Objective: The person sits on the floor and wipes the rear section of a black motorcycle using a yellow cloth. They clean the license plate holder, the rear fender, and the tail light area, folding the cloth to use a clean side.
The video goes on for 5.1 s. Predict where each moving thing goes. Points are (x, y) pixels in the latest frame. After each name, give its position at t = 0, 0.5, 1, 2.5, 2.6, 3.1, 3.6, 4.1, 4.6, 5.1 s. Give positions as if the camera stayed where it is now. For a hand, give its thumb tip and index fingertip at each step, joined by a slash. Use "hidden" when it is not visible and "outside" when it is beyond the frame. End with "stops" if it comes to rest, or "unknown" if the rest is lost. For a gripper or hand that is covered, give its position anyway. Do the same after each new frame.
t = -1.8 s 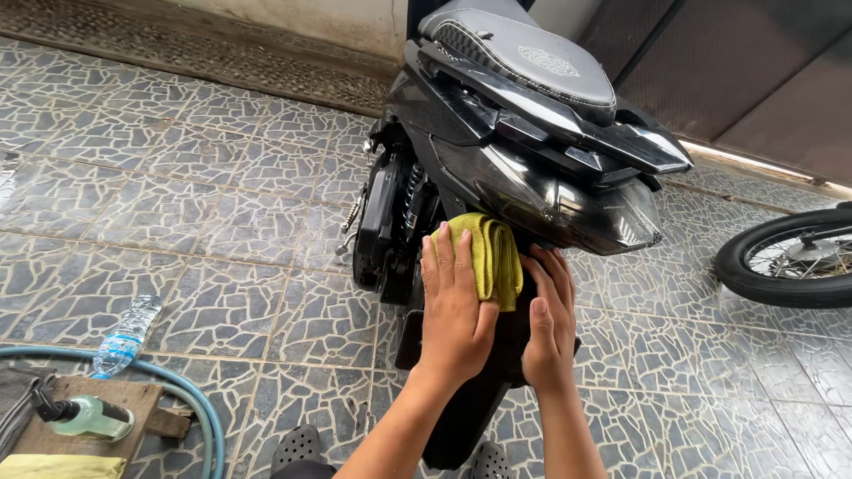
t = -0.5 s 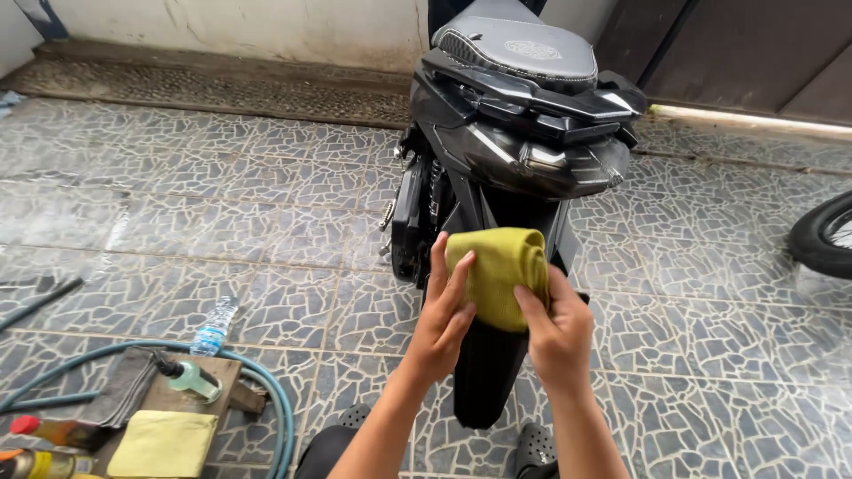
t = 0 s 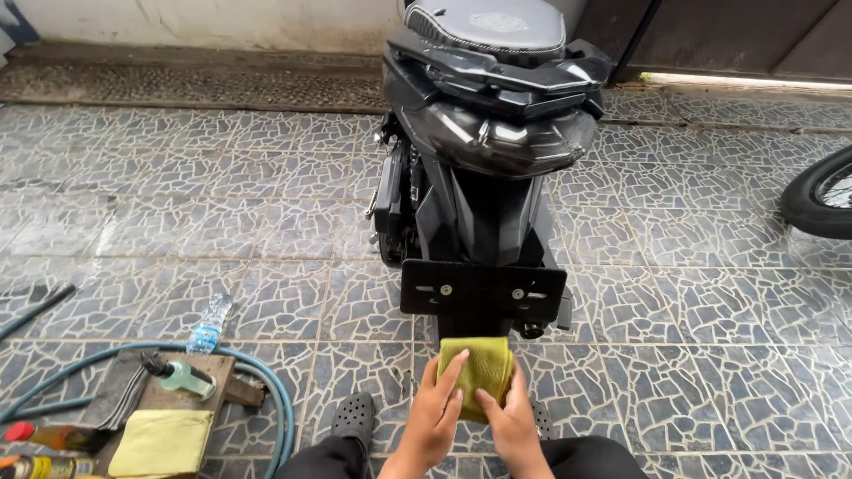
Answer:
yellow-green microfiber cloth: (475, 374) (485, 345) (477, 337) (481, 335) (481, 343) (477, 344) (473, 356) (468, 359) (464, 337) (467, 329)
left hand: (457, 397)/(469, 355) (466, 367)/(474, 337) (479, 373)/(482, 336) (481, 367)/(485, 332) (479, 380)/(483, 345) (473, 376)/(479, 341) (464, 394)/(474, 360) (459, 395)/(466, 360) (455, 371)/(457, 332) (462, 369)/(458, 320)
right hand: (479, 393)/(497, 355) (488, 366)/(496, 335) (480, 363)/(496, 332) (486, 364)/(496, 325) (480, 373)/(493, 337) (480, 375)/(488, 333) (477, 384)/(486, 349) (465, 392)/(469, 355) (451, 375)/(463, 340) (452, 370)/(467, 327)

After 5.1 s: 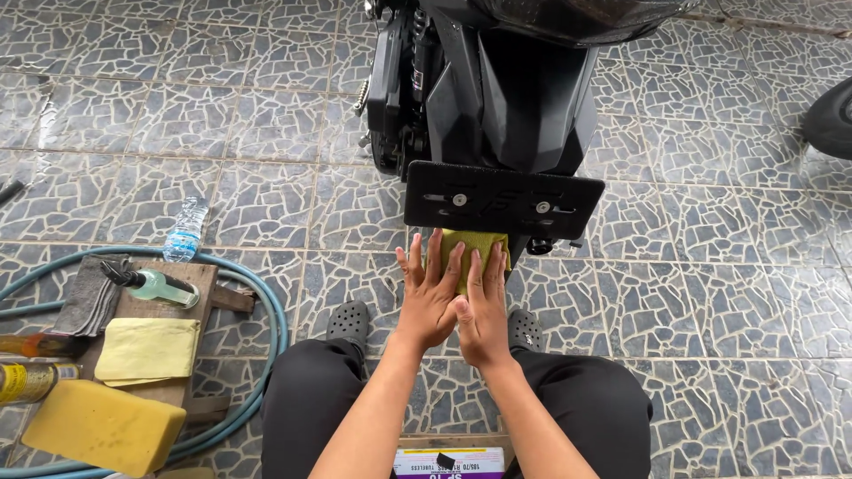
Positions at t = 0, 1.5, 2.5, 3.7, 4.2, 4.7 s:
yellow-green microfiber cloth: (473, 255) (470, 272) (464, 293) (460, 262) (458, 250) (460, 265)
left hand: (465, 297)/(462, 246) (467, 306)/(452, 269) (454, 318)/(455, 287) (456, 299)/(443, 258) (455, 285)/(444, 239) (462, 303)/(443, 261)
right hand: (456, 298)/(473, 253) (475, 310)/(477, 272) (467, 328)/(470, 293) (467, 303)/(466, 259) (464, 292)/(465, 242) (467, 307)/(466, 261)

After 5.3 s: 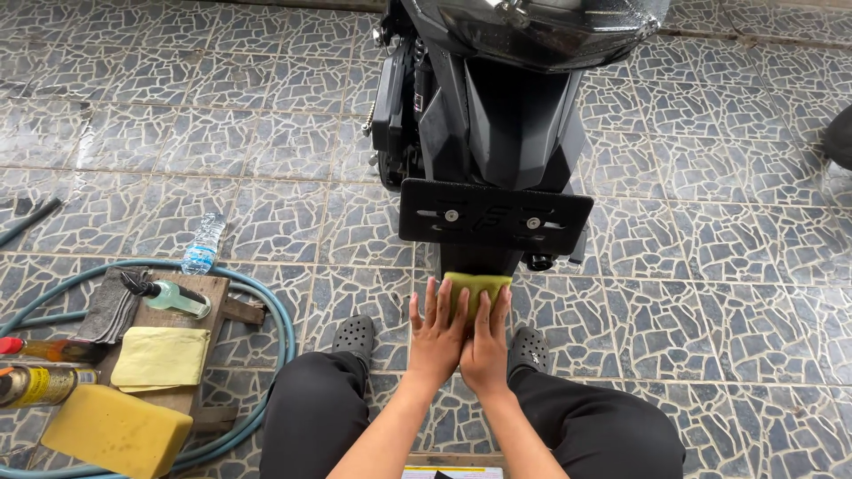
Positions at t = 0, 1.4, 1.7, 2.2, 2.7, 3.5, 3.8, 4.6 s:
yellow-green microfiber cloth: (475, 294) (469, 324) (487, 289) (474, 310) (486, 289) (476, 305) (466, 289) (465, 316)
left hand: (471, 324)/(468, 291) (456, 358)/(461, 325) (477, 323)/(478, 284) (466, 344)/(464, 308) (479, 321)/(473, 285) (466, 335)/(464, 302) (462, 321)/(447, 286) (455, 344)/(445, 310)
right hand: (479, 331)/(484, 292) (463, 356)/(485, 321) (483, 324)/(500, 280) (466, 340)/(485, 308) (478, 322)/(494, 293) (469, 337)/(485, 307) (465, 324)/(469, 291) (460, 348)/(465, 316)

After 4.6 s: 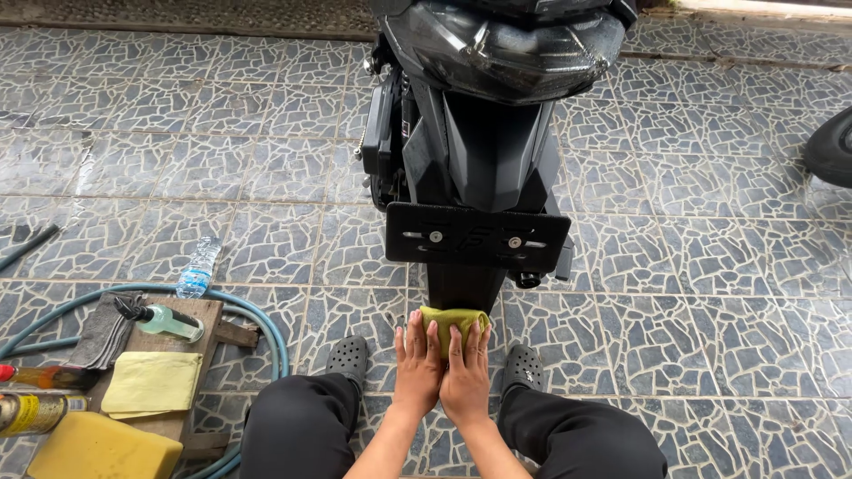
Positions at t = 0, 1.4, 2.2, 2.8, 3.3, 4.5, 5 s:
yellow-green microfiber cloth: (454, 329) (456, 328) (478, 329) (462, 331) (471, 341) (462, 326) (462, 328)
left hand: (445, 356)/(433, 323) (442, 348)/(441, 311) (447, 340)/(463, 323) (456, 368)/(465, 321) (454, 351)/(457, 345) (416, 319)/(413, 297) (414, 324)/(416, 324)
right hand: (449, 360)/(453, 328) (462, 348)/(471, 313) (492, 328)/(496, 295) (484, 330)/(478, 299) (488, 353)/(471, 336) (520, 322)/(517, 305) (516, 327)/(521, 314)

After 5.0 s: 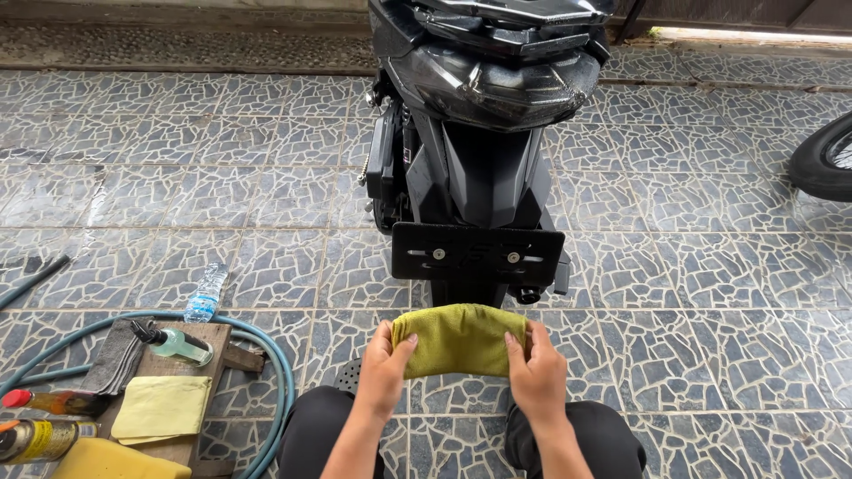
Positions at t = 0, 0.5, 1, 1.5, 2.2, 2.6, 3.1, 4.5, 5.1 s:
yellow-green microfiber cloth: (459, 341) (490, 328) (497, 328) (522, 251) (499, 199) (498, 211) (518, 222) (466, 259) (525, 206)
left hand: (413, 338)/(414, 338) (496, 386)/(505, 347) (472, 353)/(477, 321) (499, 266)/(524, 227) (504, 181)/(507, 169) (503, 180)/(508, 164) (501, 182)/(507, 170) (495, 205)/(509, 193) (502, 202)/(513, 175)
right hand: (511, 338)/(515, 326) (497, 361)/(503, 340) (503, 348)/(535, 309) (494, 294)/(532, 250) (476, 240)/(521, 185) (477, 244)/(518, 200) (499, 243)/(505, 221) (471, 260)/(459, 249) (503, 238)/(526, 193)

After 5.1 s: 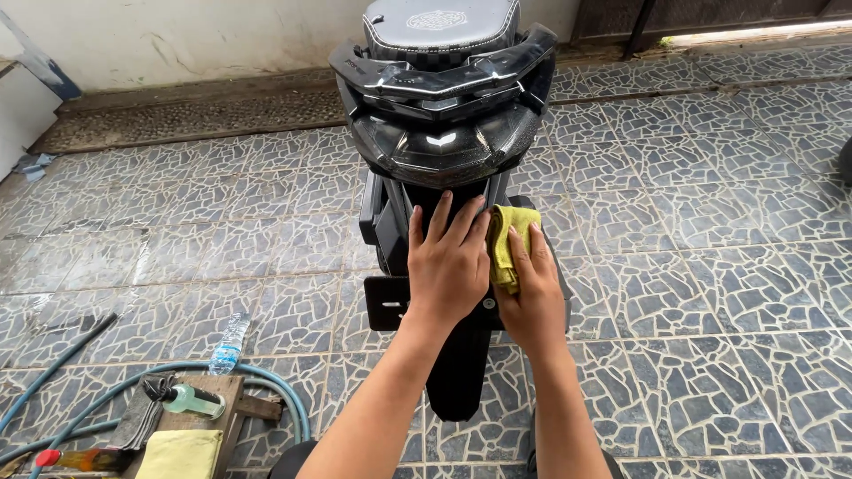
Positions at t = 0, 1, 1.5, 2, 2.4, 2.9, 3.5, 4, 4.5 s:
yellow-green microfiber cloth: (513, 242) (506, 221) (500, 202) (502, 201) (511, 199) (511, 196) (514, 195) (520, 197) (533, 174)
left hand: (481, 242)/(490, 212) (475, 245)/(482, 206) (470, 245)/(471, 202) (473, 240)/(476, 199) (491, 231)/(494, 187) (503, 237)/(499, 187) (505, 238)/(497, 190) (505, 240)/(496, 199) (509, 239)/(502, 202)
right hand: (493, 277)/(510, 229) (490, 255)/(511, 209) (499, 234)/(505, 182) (502, 234)/(508, 180) (511, 225)/(511, 179) (509, 229)/(510, 183) (510, 221)/(511, 180) (515, 226)/(517, 180) (527, 204)/(547, 148)

